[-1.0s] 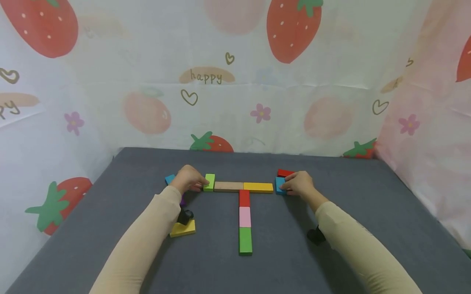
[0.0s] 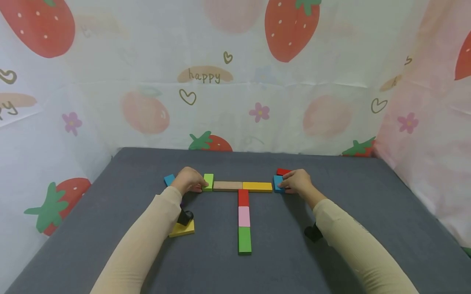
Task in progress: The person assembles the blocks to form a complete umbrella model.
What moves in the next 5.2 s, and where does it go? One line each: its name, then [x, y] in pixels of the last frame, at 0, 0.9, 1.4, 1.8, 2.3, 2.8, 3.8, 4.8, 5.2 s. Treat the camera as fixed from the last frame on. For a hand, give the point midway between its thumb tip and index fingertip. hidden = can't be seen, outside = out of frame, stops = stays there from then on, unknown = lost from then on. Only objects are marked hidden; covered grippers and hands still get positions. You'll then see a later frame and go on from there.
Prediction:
blue block: [169, 180] [169, 180] [169, 180] [169, 180] [169, 180] [169, 180] [169, 180] [177, 180] [188, 174]
left hand: [205, 180] [206, 181] [206, 181] [206, 180] [206, 181] [206, 180] [172, 169] [181, 177] [189, 172]
right hand: [275, 179] [273, 179] [273, 179] [273, 179] [273, 179] [273, 179] [298, 170] [284, 167] [282, 170]

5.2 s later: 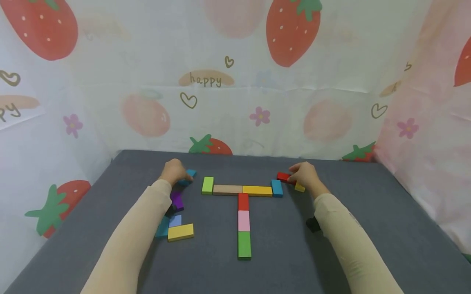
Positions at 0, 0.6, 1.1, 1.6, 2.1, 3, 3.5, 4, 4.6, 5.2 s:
blue block: [188, 177] [196, 172] [206, 168] [216, 168] stops
red block: [285, 177] [287, 178] [296, 180] [298, 180] [297, 179] [278, 172] [267, 170] stops
left hand: [189, 175] [194, 173] [204, 168] [213, 168] [214, 168] [202, 170] [196, 174] stops
right hand: [282, 173] [286, 176] [295, 179] [296, 179] [296, 179] [277, 172] [267, 171] [263, 172] [263, 172] [268, 167]

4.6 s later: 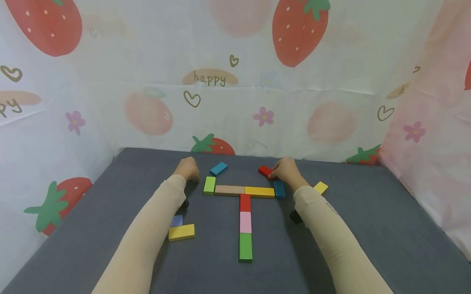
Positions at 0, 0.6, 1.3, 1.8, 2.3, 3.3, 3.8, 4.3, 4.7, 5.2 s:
purple block: [179, 202] [179, 202] [179, 202] [179, 202] [179, 201] [179, 201] [181, 194] [183, 187] [187, 177] [202, 159]
left hand: [198, 174] [198, 176] [179, 185] [179, 194] [181, 195] [183, 196] [183, 194] [180, 191] [184, 178] [198, 160]
right hand: [266, 173] [271, 168] [275, 169] [265, 170] [266, 172] [269, 170] [303, 171] [318, 184] [313, 182] [308, 183]

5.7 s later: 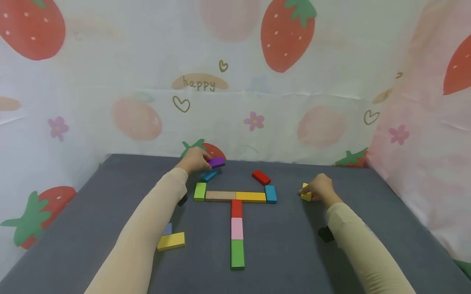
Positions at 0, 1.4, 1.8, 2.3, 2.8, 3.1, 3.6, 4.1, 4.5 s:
purple block: [216, 163] [230, 170] stops
yellow block: [305, 192] [306, 192] [306, 192] [304, 191] [290, 178] [287, 179] [290, 180] [294, 181] [294, 181]
left hand: [211, 163] [225, 168] [218, 158] [186, 166] [170, 183] [166, 189] stops
right hand: [299, 186] [298, 187] [297, 187] [296, 188] [287, 178] [283, 179] [262, 170] [257, 175] [258, 175]

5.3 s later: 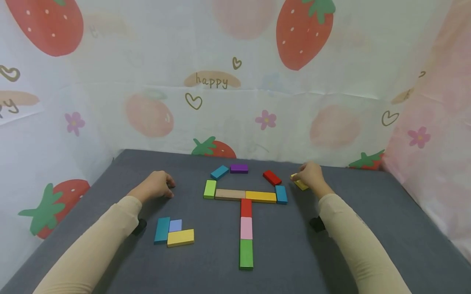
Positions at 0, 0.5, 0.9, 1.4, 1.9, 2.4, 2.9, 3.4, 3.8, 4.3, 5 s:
yellow block: [300, 182] [286, 170] [264, 164] [254, 167] [255, 166] [255, 168] stops
left hand: [176, 189] [176, 189] [175, 189] [175, 189] [176, 189] [175, 189] [181, 182] [200, 169] [206, 167] [190, 174] [206, 168]
right hand: [288, 173] [283, 171] [262, 164] [254, 166] [254, 164] [254, 167] stops

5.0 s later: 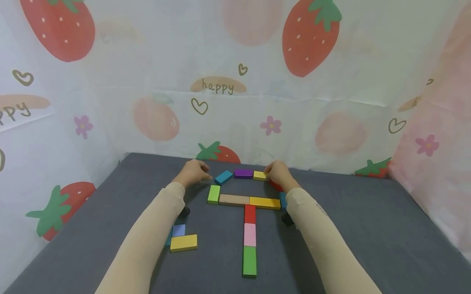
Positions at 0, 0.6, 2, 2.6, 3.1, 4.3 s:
right hand: [260, 174] [248, 169] [241, 174] [258, 169] [258, 174] [260, 171]

